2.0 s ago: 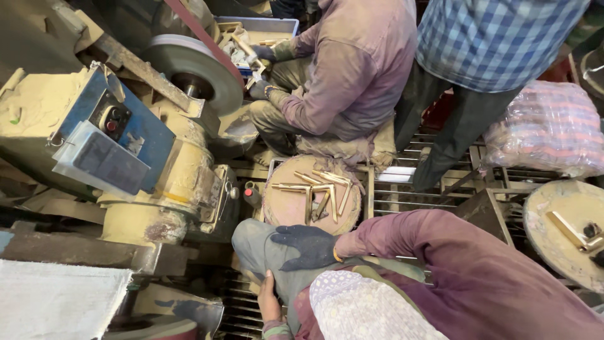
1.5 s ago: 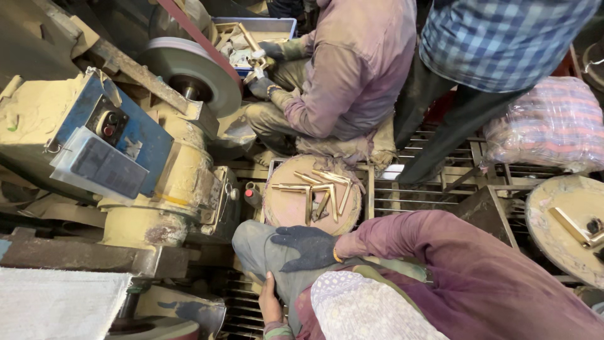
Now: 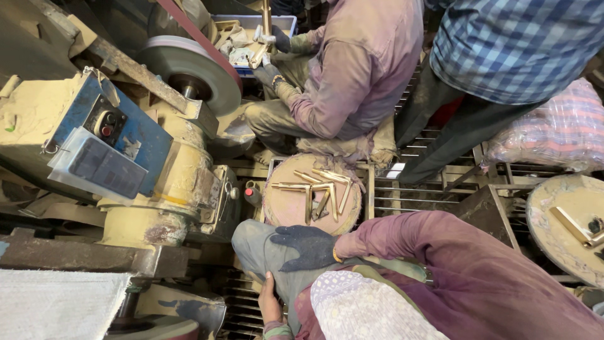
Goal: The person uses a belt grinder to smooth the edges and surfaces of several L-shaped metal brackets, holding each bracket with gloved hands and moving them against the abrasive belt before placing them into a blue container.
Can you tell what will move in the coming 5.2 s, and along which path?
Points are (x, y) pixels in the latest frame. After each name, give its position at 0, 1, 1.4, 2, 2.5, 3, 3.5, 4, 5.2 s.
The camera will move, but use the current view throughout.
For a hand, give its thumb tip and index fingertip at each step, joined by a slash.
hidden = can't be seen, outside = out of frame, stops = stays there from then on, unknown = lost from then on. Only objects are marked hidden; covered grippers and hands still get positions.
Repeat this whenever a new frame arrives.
left hand: (267, 274)/(277, 271) (268, 269)/(276, 265) (269, 270)/(277, 267) (267, 270)/(274, 267) (266, 271)/(276, 268) (271, 268)/(280, 266) (270, 271)/(280, 268) (268, 271)/(280, 268) (300, 287)/(288, 283)

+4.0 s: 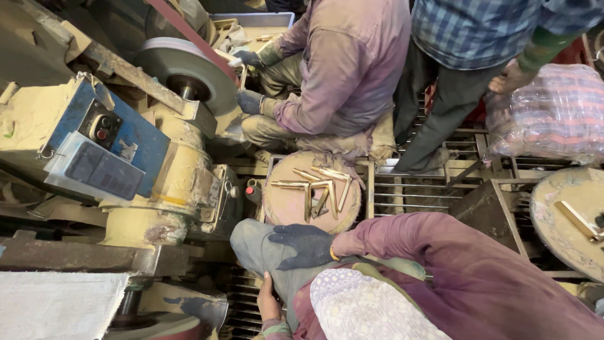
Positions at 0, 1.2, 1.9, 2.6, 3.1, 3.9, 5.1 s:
left hand: (265, 270)/(276, 268) (296, 288)/(284, 283) (302, 319)/(287, 300) (298, 295)/(287, 293) (303, 316)/(288, 292) (318, 303)/(313, 296) (308, 286)/(298, 273)
right hand: (282, 269)/(272, 237) (288, 262)/(280, 228) (283, 254)/(277, 220) (282, 251)/(278, 220) (280, 252)/(273, 220) (287, 246)/(277, 215) (275, 268)/(261, 242)

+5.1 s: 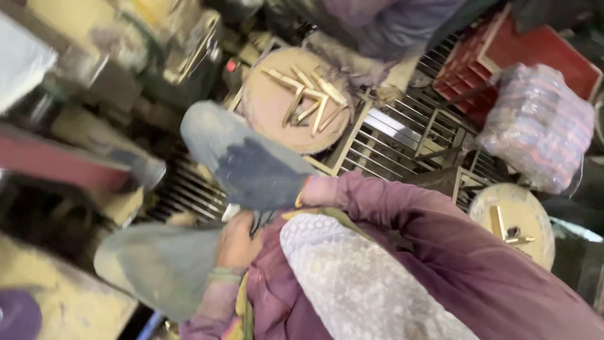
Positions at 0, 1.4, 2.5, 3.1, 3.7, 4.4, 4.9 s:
left hand: (263, 226)/(255, 213) (269, 215)/(265, 207) (248, 150)/(245, 147) (236, 149)/(230, 146) (246, 149)/(238, 153) (261, 159)/(257, 168) (246, 186)/(240, 195)
right hand: (235, 200)/(223, 170) (219, 255)/(208, 233) (226, 156)/(226, 141) (245, 159)/(248, 144) (236, 168)/(236, 145) (204, 160)/(203, 123) (233, 106)/(238, 76)

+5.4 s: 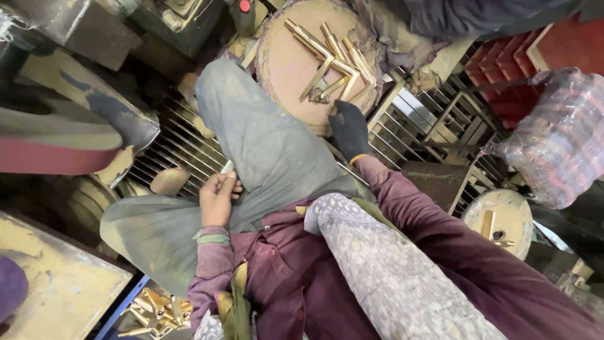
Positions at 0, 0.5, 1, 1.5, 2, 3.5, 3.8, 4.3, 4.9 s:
L-shaped brass bracket: (324, 67) (324, 67) (324, 67) (324, 67) (322, 47) (277, 167) (217, 230) (173, 244) (174, 242)
small gray cloth rag: (318, 93) (320, 95) (322, 99) (244, 164) (228, 182) (223, 216) (202, 268) (144, 280) (147, 297)
left hand: (231, 173)/(235, 179) (234, 170)/(237, 175) (231, 170)/(232, 173) (235, 155)/(231, 136) (226, 170)/(233, 175) (220, 227)/(222, 201) (208, 257)/(194, 243) (137, 277)/(147, 262) (156, 302)/(134, 278)
right hand: (330, 116)/(336, 101) (319, 98)/(321, 95) (327, 96)/(329, 95) (258, 178)/(241, 162) (319, 72)/(333, 37) (277, 144)/(256, 126) (230, 209)/(207, 180) (193, 227)/(167, 216) (195, 213)/(171, 199)

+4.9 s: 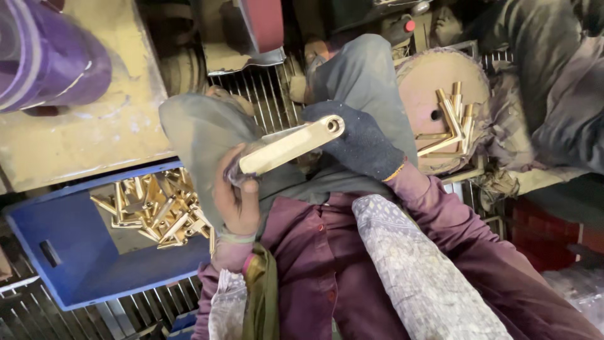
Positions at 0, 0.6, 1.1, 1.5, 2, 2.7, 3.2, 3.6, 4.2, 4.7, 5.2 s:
L-shaped brass bracket: (293, 144) (276, 85) (264, 72) (261, 69) (258, 67) (260, 70) (264, 70) (279, 97) (313, 174) (318, 182) (318, 179)
small gray cloth rag: (237, 171) (234, 107) (222, 90) (231, 96) (218, 91) (231, 94) (253, 91) (272, 100) (274, 220) (290, 234) (291, 227)
left hand: (253, 178)/(239, 149) (244, 105)/(225, 87) (231, 87)/(222, 80) (242, 88)/(225, 78) (231, 82)/(222, 79) (216, 82)/(229, 85) (231, 76)/(247, 78) (255, 77)/(273, 80) (294, 230)/(265, 193) (305, 243)/(281, 208) (308, 238)/(283, 200)
right hand: (315, 137)/(310, 112) (295, 106)/(288, 85) (275, 91)/(268, 72) (276, 86)/(267, 75) (276, 86)/(269, 70) (268, 88)/(273, 74) (267, 87)/(280, 73) (271, 130)/(288, 96) (327, 152)/(318, 125) (323, 155)/(310, 130) (323, 153)/(314, 130)

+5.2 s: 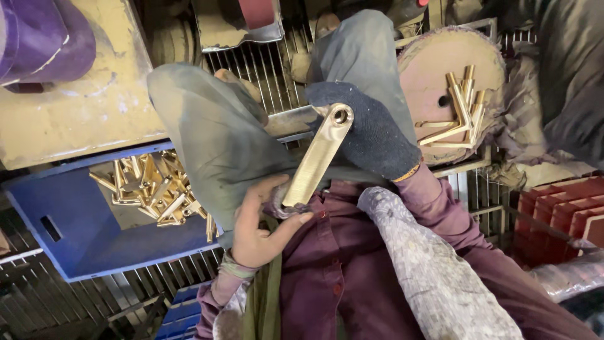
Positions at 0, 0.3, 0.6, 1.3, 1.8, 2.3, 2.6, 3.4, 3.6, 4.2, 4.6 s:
L-shaped brass bracket: (318, 156) (291, 135) (270, 68) (251, 32) (247, 36) (252, 45) (269, 120) (308, 156) (308, 155) (303, 78) (291, 43)
small gray cloth rag: (289, 206) (237, 167) (227, 88) (211, 49) (210, 53) (216, 64) (216, 98) (239, 150) (238, 150) (264, 92) (262, 63)
left hand: (306, 217)/(281, 177) (258, 173)/(244, 140) (214, 82)/(227, 73) (192, 38)/(203, 30) (193, 41)/(205, 37) (193, 49)/(214, 49) (198, 94)/(223, 79) (257, 166)/(250, 128) (260, 167)/(251, 125) (260, 94)/(268, 79) (253, 61)/(263, 54)
right hand: (324, 128)/(316, 103) (313, 129)/(312, 101) (291, 84)/(290, 69) (266, 47)/(267, 39) (262, 47)/(266, 37) (265, 61)/(271, 46) (293, 162)/(287, 125) (334, 179)/(329, 143) (336, 177)/(328, 141) (321, 99)/(313, 84) (303, 58)/(300, 55)

